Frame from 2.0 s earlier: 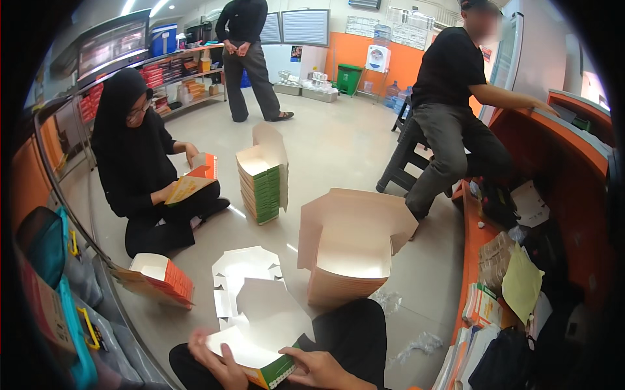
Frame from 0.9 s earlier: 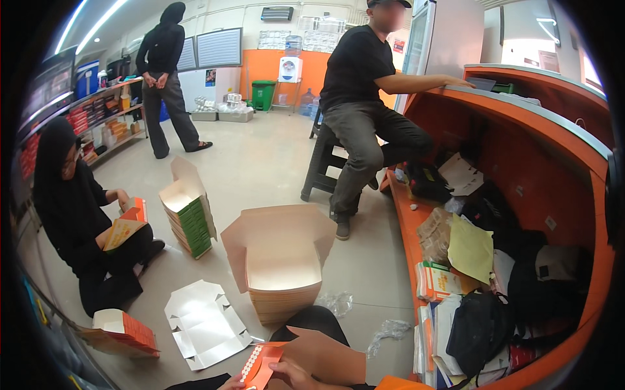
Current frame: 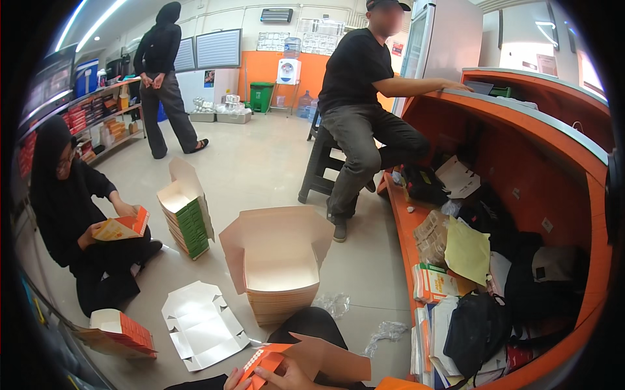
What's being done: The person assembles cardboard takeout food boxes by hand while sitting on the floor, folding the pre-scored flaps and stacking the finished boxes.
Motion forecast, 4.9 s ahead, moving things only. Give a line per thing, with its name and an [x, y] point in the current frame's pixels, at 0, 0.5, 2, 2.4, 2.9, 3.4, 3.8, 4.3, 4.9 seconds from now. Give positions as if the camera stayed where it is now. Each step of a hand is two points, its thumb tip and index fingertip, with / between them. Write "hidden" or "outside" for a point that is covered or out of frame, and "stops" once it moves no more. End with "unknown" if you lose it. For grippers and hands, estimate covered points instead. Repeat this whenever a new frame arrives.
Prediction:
orange, yellow and green cardboard takeout box: [293, 363] [293, 360] [273, 351] [259, 347] [256, 344] [264, 347] [262, 261] [273, 238] [273, 244]
left hand: outside/[247, 378] outside/[251, 371] [249, 386]/[221, 367] [247, 381]/[222, 365] [258, 381]/[225, 362] [240, 376]/[201, 361] [214, 294]/[221, 284] [240, 263]/[231, 264] [234, 259]/[226, 258]
right hand: [254, 369]/[251, 350] [255, 365]/[252, 346] [267, 373]/[257, 354] [261, 357]/[263, 339] [268, 351]/[261, 342] [251, 378]/[246, 360] [318, 293]/[325, 271] [317, 272]/[320, 259] [319, 277]/[320, 267]

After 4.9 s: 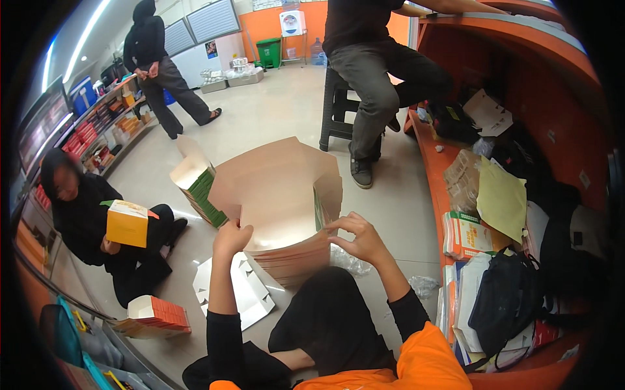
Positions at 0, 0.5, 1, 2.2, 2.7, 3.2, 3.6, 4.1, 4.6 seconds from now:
left hand: [244, 226]/[238, 225] [249, 223]/[234, 220] [323, 197]/[308, 202] [325, 208]/[319, 201] [248, 207]/[228, 218] [241, 205]/[248, 224] [241, 207]/[248, 228] [242, 208]/[250, 227] [245, 211]/[249, 224]
right hand: [329, 237]/[329, 226] [330, 241]/[330, 236] [331, 234]/[331, 229] [327, 205]/[329, 205] [328, 189]/[326, 204] [320, 190]/[325, 202] [321, 193]/[327, 203] [323, 195]/[327, 202] [330, 192]/[333, 199]

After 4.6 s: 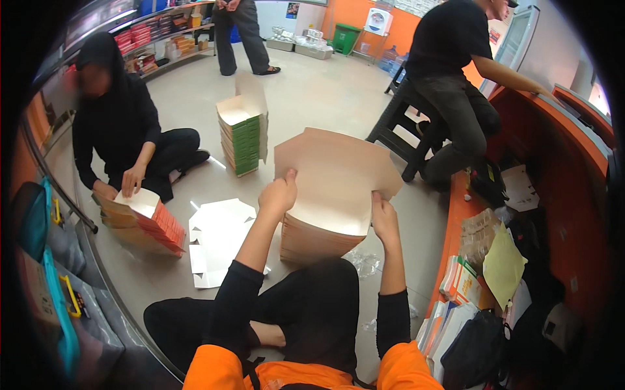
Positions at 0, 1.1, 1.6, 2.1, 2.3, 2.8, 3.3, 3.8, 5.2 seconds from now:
orange, yellow and green cardboard takeout box: [221, 242] [224, 243] [225, 244] [224, 249] [222, 246] [222, 255] [224, 273] [218, 264] [248, 279]
left hand: [289, 172]/[284, 187] [202, 270]/[189, 266] [204, 269]/[190, 265] [203, 262]/[199, 261] [204, 258]/[200, 259] [206, 289]/[190, 276] [193, 307]/[188, 302] [224, 283]/[223, 266] [234, 315]/[238, 305]
right hand: [376, 192]/[372, 199] [253, 280]/[256, 272] [253, 265]/[264, 252] [250, 259]/[256, 256] [247, 253]/[251, 249] [249, 286]/[257, 283] [254, 295]/[263, 311] [283, 287]/[253, 271] [268, 283]/[267, 264]

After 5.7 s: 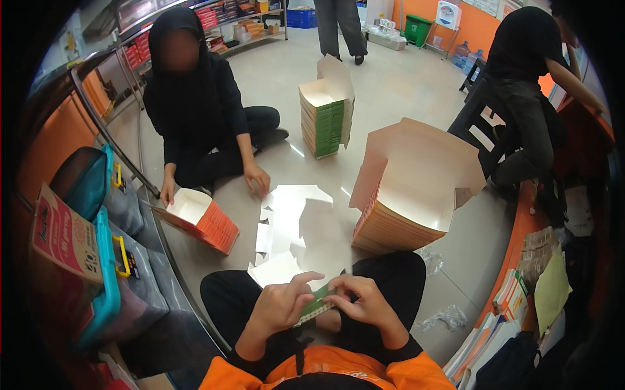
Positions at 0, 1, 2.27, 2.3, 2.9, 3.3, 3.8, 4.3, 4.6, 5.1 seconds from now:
orange, yellow and green cardboard takeout box: [305, 283] [310, 294] [347, 286] [350, 286] [349, 280] [336, 277] [327, 262] [336, 266] [343, 272] [352, 273]
left hand: [312, 293]/[316, 272] [310, 297]/[319, 277] [299, 311]/[285, 276] [309, 325]/[295, 284] [321, 312]/[328, 286] [316, 308]/[296, 271] [313, 313]/[291, 293] [319, 317]/[286, 297] [314, 315]/[285, 290] [331, 322]/[299, 304]
right hand: [327, 298]/[329, 287] [328, 307]/[324, 298] [345, 307]/[339, 280] [352, 301]/[341, 274] [339, 284]/[340, 268] [367, 292]/[353, 265] [350, 286]/[358, 279] [352, 287]/[338, 268] [345, 292]/[349, 273] [354, 294]/[361, 268]

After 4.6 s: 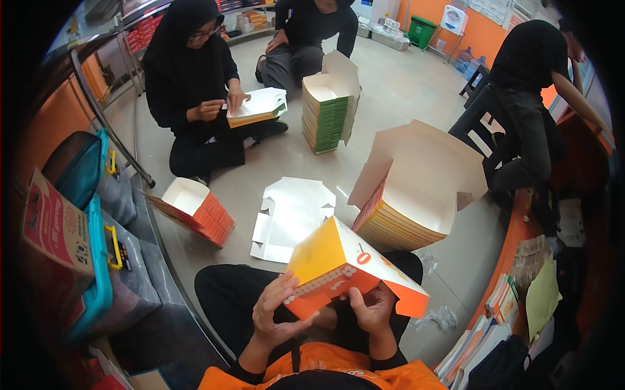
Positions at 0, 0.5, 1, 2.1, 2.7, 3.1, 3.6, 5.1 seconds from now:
orange, yellow and green cardboard takeout box: [347, 271] [356, 272] [352, 269] [448, 175] [432, 169] [431, 169] [434, 175] [423, 174]
left hand: [315, 314]/[289, 289] [333, 322]/[303, 303] [327, 315]/[298, 296] [392, 176]/[388, 169] [386, 172]/[373, 168] [384, 172]/[370, 167] [421, 169]/[405, 153] [384, 142]/[366, 157]
right hand: [348, 292]/[353, 272] [358, 294]/[365, 268] [355, 294]/[345, 260] [478, 235]/[475, 219] [451, 235]/[460, 216] [451, 233]/[456, 224] [453, 236]/[453, 229] [462, 187]/[445, 199]

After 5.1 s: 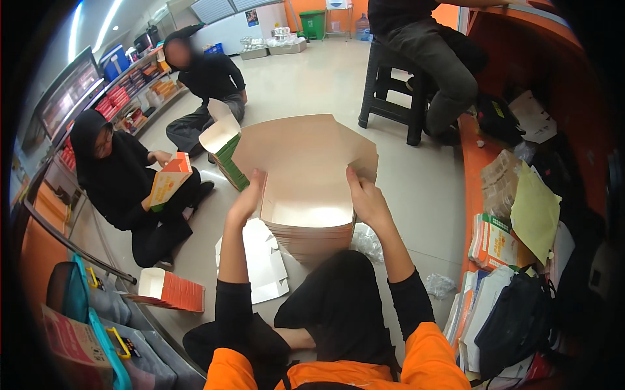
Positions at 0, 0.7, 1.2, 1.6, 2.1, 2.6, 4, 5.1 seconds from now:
orange, yellow and green cardboard takeout box: [256, 261] [256, 261] [256, 261] [256, 261] [256, 263] [250, 264] [216, 254] [186, 352]
left hand: [258, 170]/[260, 186] [268, 171]/[274, 193] [262, 177]/[273, 196] [225, 279]/[215, 281] [242, 283]/[227, 286] [243, 281]/[243, 283] [235, 263]/[237, 256] outside/[213, 388]
right hand: [350, 168]/[351, 185] [355, 173]/[358, 184] [360, 175]/[361, 184] [249, 270]/[252, 268] [279, 275]/[293, 263] [262, 263]/[268, 265] [254, 268]/[236, 262] [212, 343]/[189, 329]

